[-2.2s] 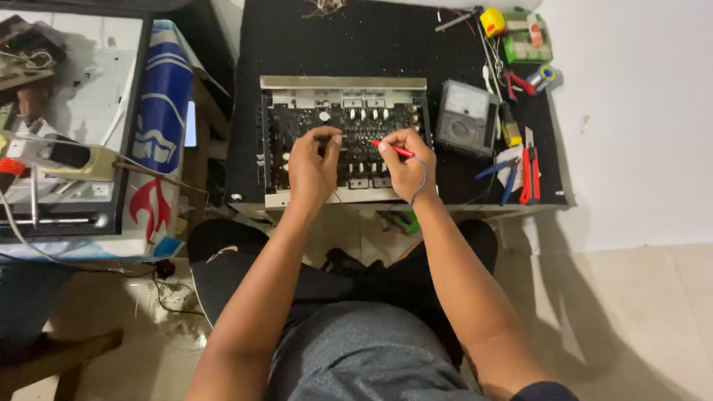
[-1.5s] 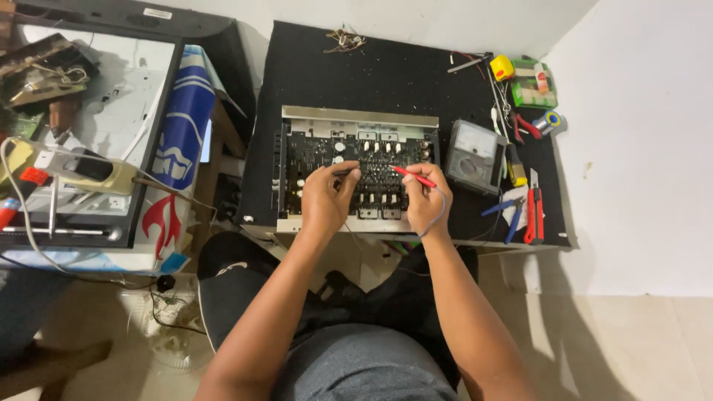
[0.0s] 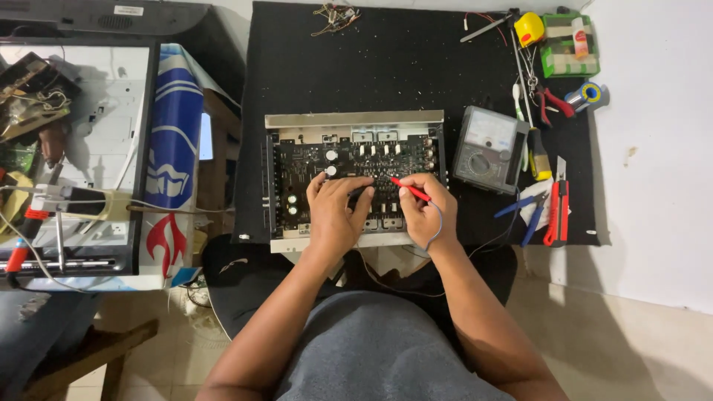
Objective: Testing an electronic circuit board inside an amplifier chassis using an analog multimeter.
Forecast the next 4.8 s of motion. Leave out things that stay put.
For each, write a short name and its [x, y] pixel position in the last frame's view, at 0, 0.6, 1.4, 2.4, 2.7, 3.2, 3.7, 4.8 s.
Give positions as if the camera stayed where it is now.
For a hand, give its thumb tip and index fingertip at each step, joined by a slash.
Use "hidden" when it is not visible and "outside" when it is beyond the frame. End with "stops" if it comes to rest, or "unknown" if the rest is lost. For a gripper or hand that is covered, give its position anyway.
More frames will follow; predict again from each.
red multimeter probe: [411, 189] [404, 185] [406, 187] [398, 189] [382, 180] [382, 177] [380, 175] [385, 178]
black multimeter probe: [358, 193] [357, 190] [338, 188] [330, 183] stops
left hand: [372, 190]/[372, 184] [370, 186]/[371, 175] [349, 178]/[353, 169] [338, 177]/[345, 170] [342, 173]/[347, 165] [345, 172]/[347, 166] [346, 172]/[349, 164] [341, 175]/[345, 166]
right hand: [404, 190]/[402, 185] [398, 185]/[396, 180] [402, 191]/[399, 184] [392, 192]/[389, 185] [377, 183]/[374, 175] [376, 180]/[373, 172] [372, 178]/[369, 170] [377, 180]/[372, 170]

